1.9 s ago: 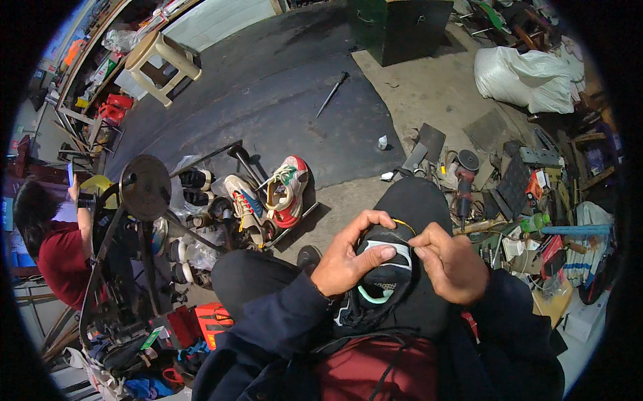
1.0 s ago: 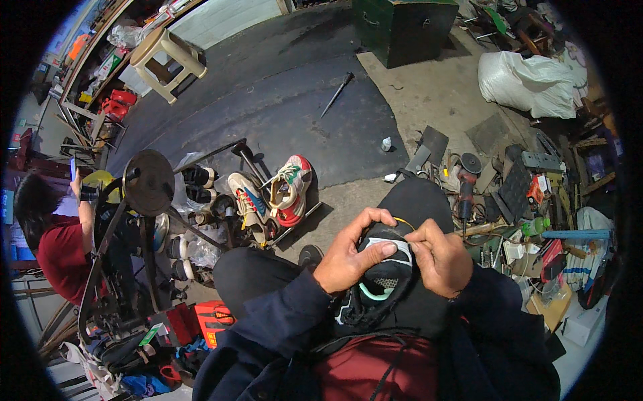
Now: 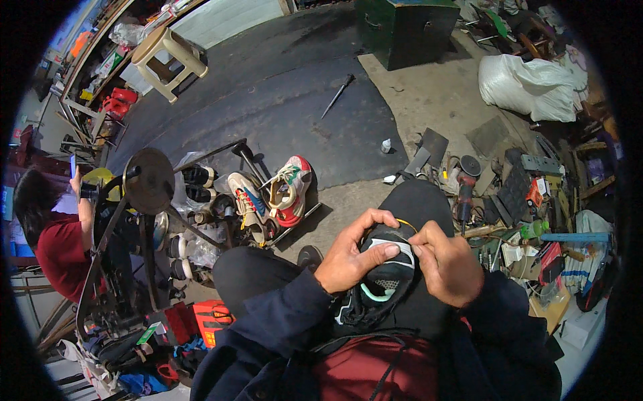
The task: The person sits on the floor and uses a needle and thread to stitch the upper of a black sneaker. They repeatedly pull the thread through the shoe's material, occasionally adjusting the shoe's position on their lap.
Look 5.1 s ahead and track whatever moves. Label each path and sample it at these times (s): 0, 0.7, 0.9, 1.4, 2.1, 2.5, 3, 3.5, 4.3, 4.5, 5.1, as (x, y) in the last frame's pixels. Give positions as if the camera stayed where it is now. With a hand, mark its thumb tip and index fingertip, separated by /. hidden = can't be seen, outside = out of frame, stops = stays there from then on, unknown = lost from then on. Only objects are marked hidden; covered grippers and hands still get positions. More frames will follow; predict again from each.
right hand: (418, 250)/(417, 242) (420, 242)/(417, 238) (420, 252)/(414, 245) (418, 240)/(414, 239) (424, 257)/(420, 246) (416, 244)/(413, 241) (416, 248)/(413, 242) (418, 235)/(413, 236) (423, 248)/(423, 245) (419, 246)/(418, 243) (418, 246)/(418, 243)

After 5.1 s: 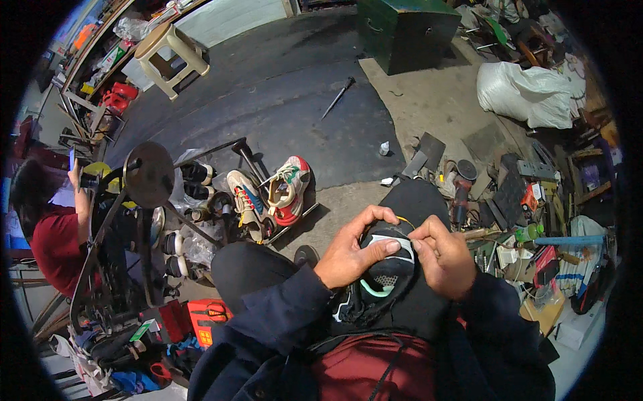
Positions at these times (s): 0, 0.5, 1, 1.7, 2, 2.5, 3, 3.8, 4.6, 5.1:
black sneaker with yellow sole edge: (383, 269) (385, 269) (383, 269) (382, 271) (381, 271) (387, 274) (386, 273) (393, 277) (390, 274) (389, 273)
thin metal needle: (407, 238) (417, 243) (411, 240) (406, 240) (412, 248) (412, 249) (409, 246) (413, 250) (410, 243) (410, 243)
left hand: (398, 248)/(395, 224) (400, 247)/(396, 224) (397, 247)/(394, 223) (395, 247)/(390, 222) (396, 251)/(392, 224) (398, 257)/(396, 228) (397, 253)/(395, 226) (405, 258)/(403, 230) stops
right hand: (417, 243)/(416, 240) (426, 247)/(425, 245) (418, 245)/(418, 242) (414, 245)/(413, 241) (422, 255)/(418, 248) (423, 259)/(419, 249) (415, 260)/(414, 249) (423, 270)/(419, 255) (421, 251)/(416, 243) (427, 263)/(418, 249)

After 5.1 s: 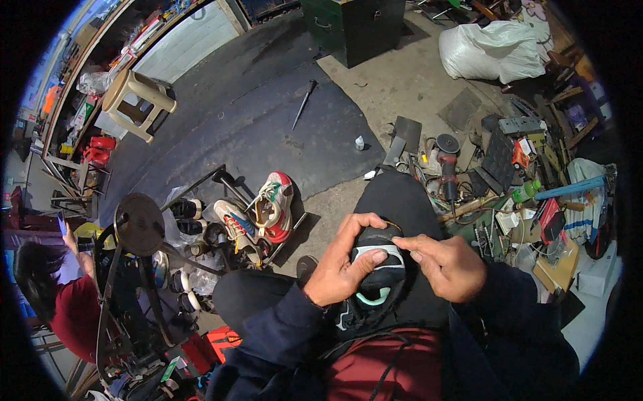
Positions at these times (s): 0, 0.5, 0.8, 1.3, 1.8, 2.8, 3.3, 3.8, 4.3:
right hand: (414, 256)/(401, 244) (411, 256)/(402, 238) (415, 256)/(404, 241) (410, 255)/(400, 243) (405, 239)/(396, 240) (425, 262)/(404, 239) (419, 251)/(403, 240) (421, 253)/(403, 238) (417, 249)/(401, 240)

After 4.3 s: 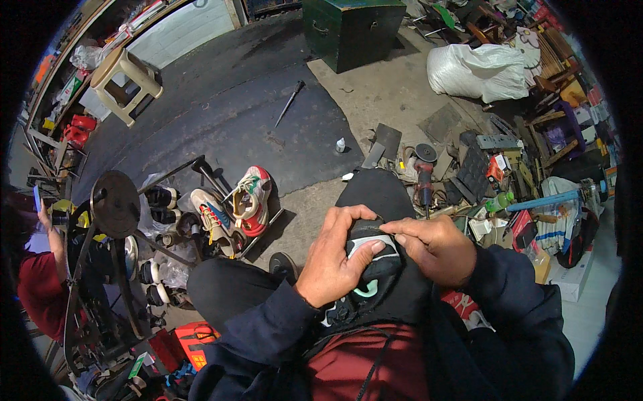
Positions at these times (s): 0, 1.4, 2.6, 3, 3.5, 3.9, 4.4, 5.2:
black sneaker with yellow sole edge: (369, 268) (364, 267) (365, 264) (360, 263) (363, 261) (356, 260) (346, 263) (304, 278)
thin metal needle: (382, 231) (384, 228) (381, 215) (369, 214) (388, 212) (384, 203) hidden hidden
left hand: (380, 245)/(368, 216) (375, 249)/(369, 218) (374, 245)/(366, 212) (370, 243)/(361, 208) (371, 241)/(361, 204) (360, 241)/(356, 208) (345, 256)/(309, 214) (279, 239)/(272, 223)
right hand: (401, 239)/(386, 230) (392, 229)/(384, 231) (381, 226)/(381, 215) (377, 221)/(378, 217) (378, 222)/(381, 217) (378, 210)/(378, 210) (393, 257)/(393, 259) (371, 227)/(371, 225)

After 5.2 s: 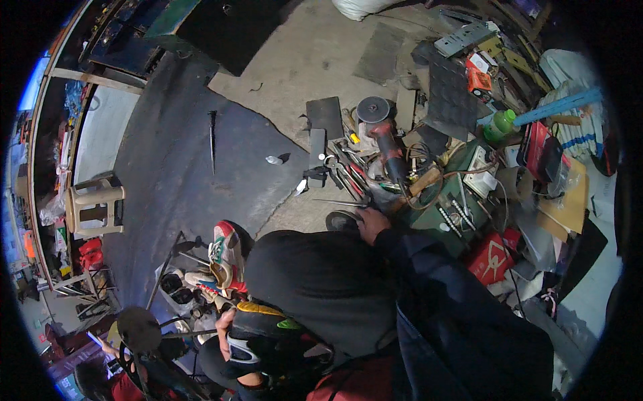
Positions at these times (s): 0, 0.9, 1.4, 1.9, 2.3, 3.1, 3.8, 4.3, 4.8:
black sneaker with yellow sole edge: (273, 343) (273, 340) (270, 337) (251, 332) (248, 331) (261, 335) (272, 353) (287, 362) (257, 345)
left hand: (233, 326)/(228, 308) (229, 326)/(229, 305) (232, 323)/(223, 302) (231, 331)/(215, 311) (242, 345)/(221, 328) (255, 352)/(236, 334) (266, 364)/(248, 341) (243, 350)/(257, 324) (216, 389)/(245, 323)
right hand: (357, 221)/(357, 216) (374, 257)/(377, 256) (392, 271)/(393, 270) (410, 276)/(406, 273) (418, 282)/(416, 279) (415, 275)/(414, 266) (376, 245)/(375, 243) (357, 183)/(359, 182) (362, 184)/(367, 180)

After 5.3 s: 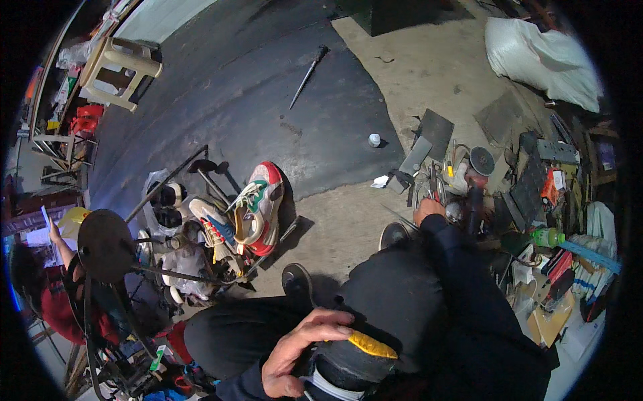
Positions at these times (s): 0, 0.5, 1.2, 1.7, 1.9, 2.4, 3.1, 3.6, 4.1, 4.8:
black sneaker with yellow sole edge: (350, 371) (351, 375) (356, 390) (355, 373) (350, 369) (356, 377) (364, 381) (355, 374) (359, 376) (352, 378)
slim metal blade tool: (430, 195) (430, 200) (404, 357) (395, 347) (385, 341) (391, 347) (397, 352) (387, 344) (391, 348) (417, 363)
left hand: (281, 396)/(347, 328) (313, 387)/(365, 315) (361, 388)/(387, 335) (362, 368)/(372, 317) (358, 365)/(367, 315) (366, 366)/(375, 331) (374, 370)/(380, 336) (365, 365)/(363, 322) (368, 369)/(374, 333) (362, 369)/(365, 329)
right hand: (419, 210)/(423, 207) (423, 215)/(428, 209) (430, 376)/(415, 370) (429, 377)/(403, 363) (422, 369)/(389, 357) (422, 380)/(399, 359) (424, 386)/(405, 359) (423, 378)/(393, 352) (426, 383)/(399, 354) (410, 371)/(405, 354)

